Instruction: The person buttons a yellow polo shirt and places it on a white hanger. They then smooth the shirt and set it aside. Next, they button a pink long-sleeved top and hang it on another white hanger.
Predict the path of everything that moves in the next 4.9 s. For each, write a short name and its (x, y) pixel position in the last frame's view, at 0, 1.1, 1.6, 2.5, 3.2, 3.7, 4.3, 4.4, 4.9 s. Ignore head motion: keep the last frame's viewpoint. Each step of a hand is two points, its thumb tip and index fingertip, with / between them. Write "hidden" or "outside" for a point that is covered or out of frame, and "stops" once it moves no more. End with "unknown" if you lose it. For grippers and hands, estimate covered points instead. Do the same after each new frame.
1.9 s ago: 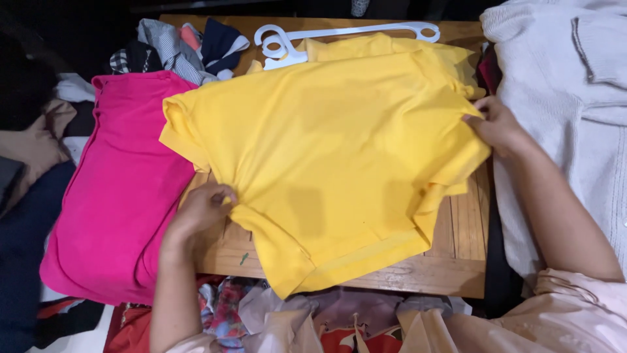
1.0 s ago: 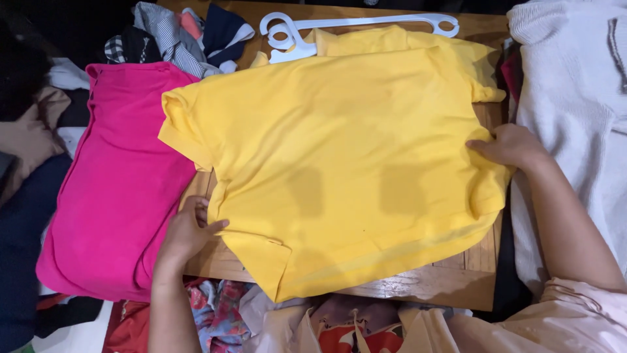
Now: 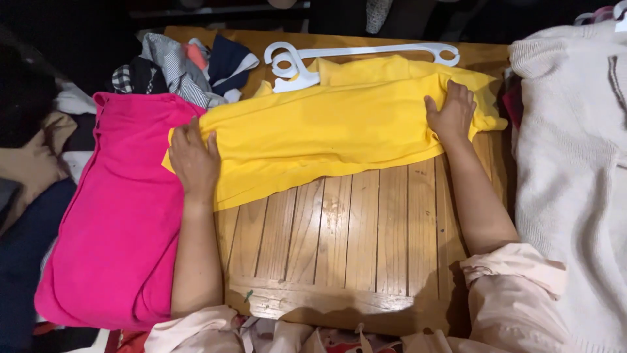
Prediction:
yellow polo shirt on a white hanger: (328, 126) (331, 167) (328, 202) (321, 200) (305, 205) (317, 206) (311, 203) (309, 201) (382, 182)
left hand: (213, 132)/(195, 119) (175, 189)/(167, 195) (244, 186)/(233, 178) (377, 202)/(377, 169) (359, 167)/(357, 131) (276, 131)/(258, 113) (270, 125)/(257, 122) (270, 123)/(258, 120) (300, 92)/(286, 82)
right hand: (427, 100)/(447, 84) (486, 166)/(478, 156) (446, 211)/(447, 191) (506, 123)/(511, 103) (394, 204)/(409, 186) (451, 214)/(473, 194) (410, 224)/(423, 212) (406, 231)/(416, 220) (516, 227)/(527, 229)

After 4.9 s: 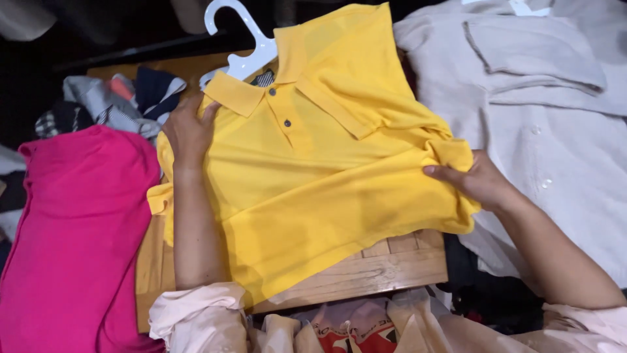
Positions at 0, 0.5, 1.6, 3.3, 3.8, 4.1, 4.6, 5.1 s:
yellow polo shirt on a white hanger: (309, 162) (432, 126) (507, 119) (612, 127) outside (583, 118) (516, 96) (510, 103)
left hand: (219, 101)/(206, 95) (347, 37)/(337, 31) (478, 10)/outside (493, 183)/(505, 179) (495, 161)/(496, 167) (436, 161)/(455, 148) (361, 100)/(379, 95) (378, 106)/(377, 91)
right hand: (418, 168)/(429, 169) (567, 170)/(563, 156) (618, 155)/outside unknown

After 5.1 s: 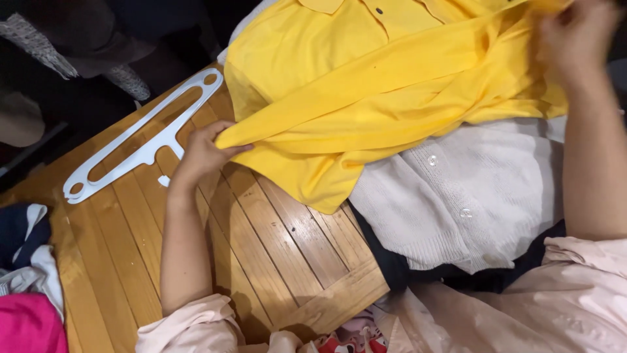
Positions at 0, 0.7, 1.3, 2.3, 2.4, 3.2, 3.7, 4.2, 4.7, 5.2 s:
yellow polo shirt on a white hanger: (382, 83) (386, 78) (410, 91) (448, 153) (440, 151) (422, 146) (361, 139) (336, 149) (447, 131) (439, 156)
left hand: (252, 148)/(245, 131) (294, 136)/(274, 98) (277, 125)/(287, 115) (443, 300)/(454, 284) (443, 305)/(462, 281) (246, 121)/(244, 112) (256, 137)/(250, 142) (202, 94)/(217, 95) (373, 31)/(376, 17) (359, 59)/(356, 27)
right hand: (552, 16)/(551, 27) (437, 58)/(417, 12) (501, 31)/(493, 19) (588, 218)/(580, 215) (556, 216)/(558, 214) (342, 162)/(336, 154) (295, 175)/(290, 157) (290, 159)/(292, 154) (426, 94)/(436, 108) (401, 118)/(405, 98)

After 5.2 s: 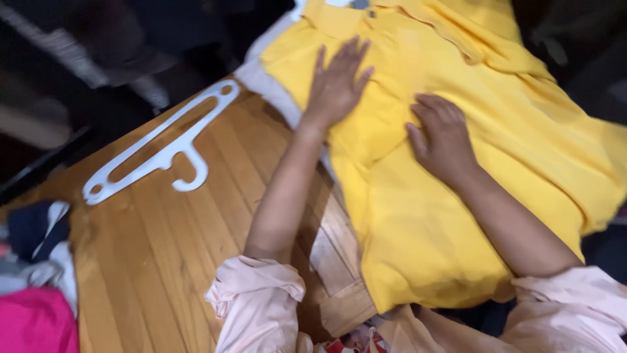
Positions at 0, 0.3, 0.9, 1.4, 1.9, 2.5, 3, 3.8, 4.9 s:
yellow polo shirt on a white hanger: (441, 152) (366, 127) stops
pink long-sleeved top: (37, 324) (37, 324) (37, 324) outside outside outside (218, 271) (224, 265) (223, 265)
left hand: (370, 70)/(368, 41) (288, 131)/(279, 101) outside outside outside outside (152, 235)/(109, 229) (170, 211)/(163, 195) (182, 201)/(180, 193)
right hand: (408, 126)/(412, 107) (367, 129)/(370, 114) (78, 295)/(61, 293) (3, 314)/outside outside (121, 229)/(124, 223) (216, 122)/(219, 115) (202, 163)/(191, 148) (196, 199)/(185, 194)

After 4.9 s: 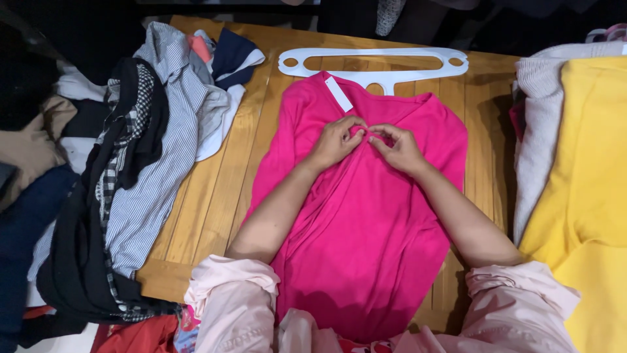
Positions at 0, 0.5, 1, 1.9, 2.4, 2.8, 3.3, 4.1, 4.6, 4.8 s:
left hand: (362, 133)/(367, 126) (369, 134)/(373, 127) (366, 135)/(369, 129) (342, 161)/(351, 160) (361, 134)/(366, 127) (353, 143)/(358, 135) (360, 147)/(364, 138) (321, 116)/(333, 110) (359, 131)/(369, 116) (390, 139)/(398, 123)
right hand: (369, 139)/(365, 129) (371, 139)/(370, 130) (372, 138)/(369, 130) (374, 142)/(366, 122) (372, 132)/(369, 125) (363, 143)/(361, 136) (361, 145)/(361, 137) (381, 123)/(381, 118) (426, 96)/(430, 93) (416, 107)/(416, 100)

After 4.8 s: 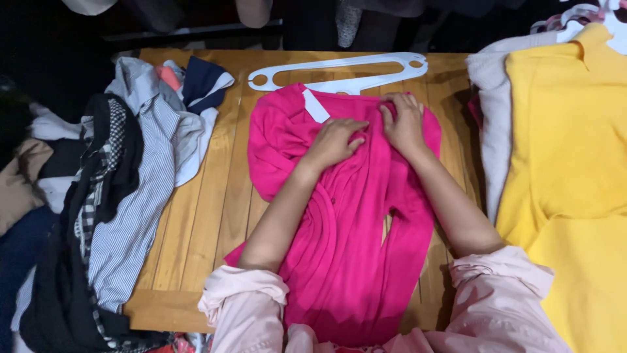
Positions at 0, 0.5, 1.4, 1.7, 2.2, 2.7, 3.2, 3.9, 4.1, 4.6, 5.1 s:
left hand: (362, 141)/(367, 125) (348, 136)/(353, 129) (336, 123)/(340, 113) (301, 126)/(311, 111) (334, 159)/(334, 150) (334, 147)/(338, 139) (343, 136)/(344, 129) (349, 117)/(350, 110) (347, 122)/(347, 114) (352, 121)/(353, 112) (346, 123)/(352, 114)
right hand: (383, 109)/(382, 102) (356, 128)/(347, 124) (358, 123)/(359, 114) (367, 120)/(365, 115) (348, 148)/(341, 138) (344, 151)/(340, 144) (348, 137)/(345, 128) (363, 120)/(357, 111) (359, 128)/(354, 116) (357, 127)/(354, 113) (361, 119)/(360, 107)

